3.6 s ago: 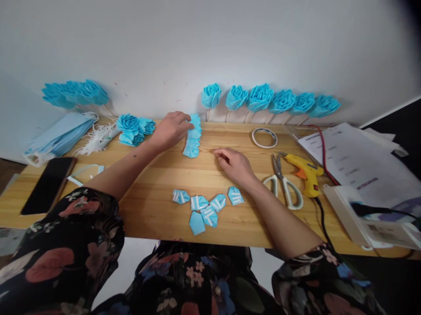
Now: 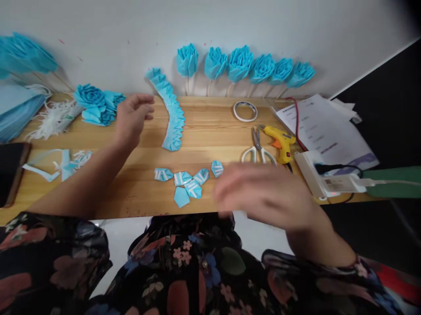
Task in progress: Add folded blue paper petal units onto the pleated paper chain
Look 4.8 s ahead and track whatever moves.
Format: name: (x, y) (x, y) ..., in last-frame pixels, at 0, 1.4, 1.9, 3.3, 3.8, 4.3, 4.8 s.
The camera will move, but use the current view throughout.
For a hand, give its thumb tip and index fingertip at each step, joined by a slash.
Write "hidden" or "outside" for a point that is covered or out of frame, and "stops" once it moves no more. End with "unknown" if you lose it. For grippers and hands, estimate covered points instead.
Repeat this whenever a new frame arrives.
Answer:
folded blue paper petal: (217, 168) (197, 119) (191, 122) (181, 130) (184, 126) (185, 124) (185, 128)
left hand: (153, 107)/(154, 102) (159, 143)/(155, 148) (183, 126)/(177, 138) (181, 125)/(177, 133) (178, 122)/(176, 124) (183, 128)/(183, 127) (181, 128)/(182, 132)

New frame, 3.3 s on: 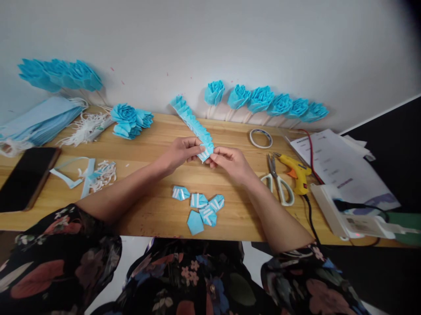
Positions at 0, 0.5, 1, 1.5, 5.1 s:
folded blue paper petal: (206, 153) (209, 151) (210, 148) (208, 152) (214, 136)
left hand: (208, 150)/(201, 155) (204, 146)/(201, 147) (207, 152)/(206, 150) (206, 151)/(205, 154) unknown
right hand: (207, 156)/(209, 163) (209, 152)/(213, 159) (209, 154)/(212, 160) (209, 155)/(211, 161) (214, 141)/(217, 147)

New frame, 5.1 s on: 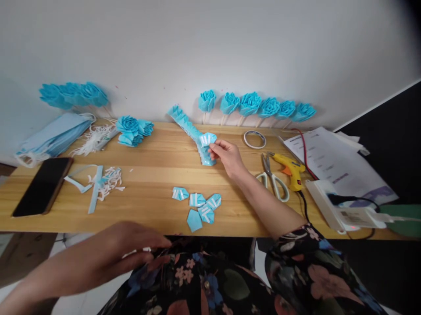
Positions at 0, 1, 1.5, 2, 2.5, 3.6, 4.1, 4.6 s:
folded blue paper petal: (208, 139) (212, 147) (212, 150) (212, 151) (211, 150) (213, 143) (210, 146) (208, 146)
right hand: (208, 144)/(212, 150) (211, 152)/(214, 158) (211, 154)/(214, 160) (210, 155)/(214, 161) (210, 155)/(213, 161) (214, 148)/(217, 155) (211, 150)/(215, 157) (209, 152)/(211, 158)

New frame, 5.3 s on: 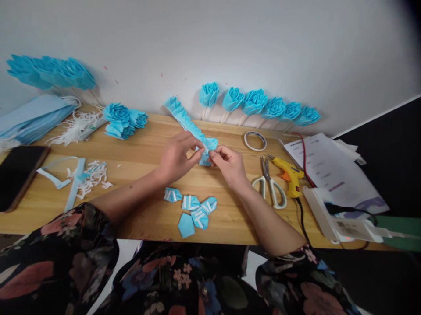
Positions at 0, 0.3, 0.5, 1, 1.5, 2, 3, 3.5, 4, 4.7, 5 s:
left hand: (202, 148)/(201, 151) (205, 152)/(204, 151) (204, 152)/(203, 153) (183, 143)/(182, 147) (115, 164)/(114, 154) (202, 147)/(199, 149) (202, 153)/(203, 151) (200, 152)/(201, 154) (173, 148)/(170, 153) (177, 155)/(180, 149) (203, 145)/(203, 151)

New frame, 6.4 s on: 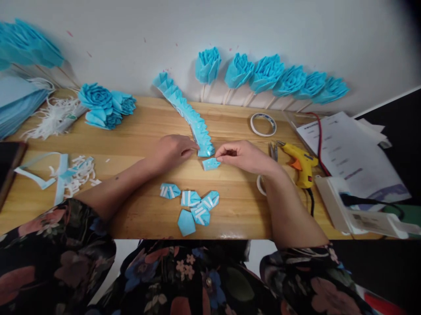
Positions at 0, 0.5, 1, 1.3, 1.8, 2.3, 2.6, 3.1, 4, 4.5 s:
left hand: (190, 149)/(199, 151) (193, 149)/(199, 151) (197, 150)/(198, 151) (197, 151)/(198, 151) (189, 150)/(200, 153) (189, 151)/(199, 155) (189, 151)/(198, 155) (189, 151)/(198, 156) (189, 151)/(199, 156) (191, 153)/(200, 160)
right hand: (217, 159)/(216, 162) (213, 155)/(214, 156) (215, 156)/(214, 156) (215, 157)/(214, 156) (215, 157)/(214, 157) (219, 151)/(207, 153) (218, 152)/(205, 155) (223, 147)/(209, 151) (218, 149)/(205, 156) (216, 151)/(205, 157)

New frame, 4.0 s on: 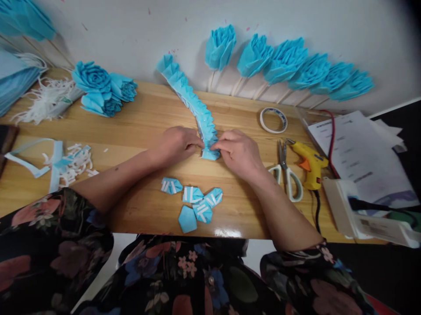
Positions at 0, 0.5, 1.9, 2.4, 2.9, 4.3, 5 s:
right hand: (224, 143)/(210, 150) (222, 146)/(209, 151) (224, 149)/(214, 160) (225, 152)/(214, 163) (228, 147)/(216, 155) (223, 145)/(212, 153) (225, 145)/(211, 151)

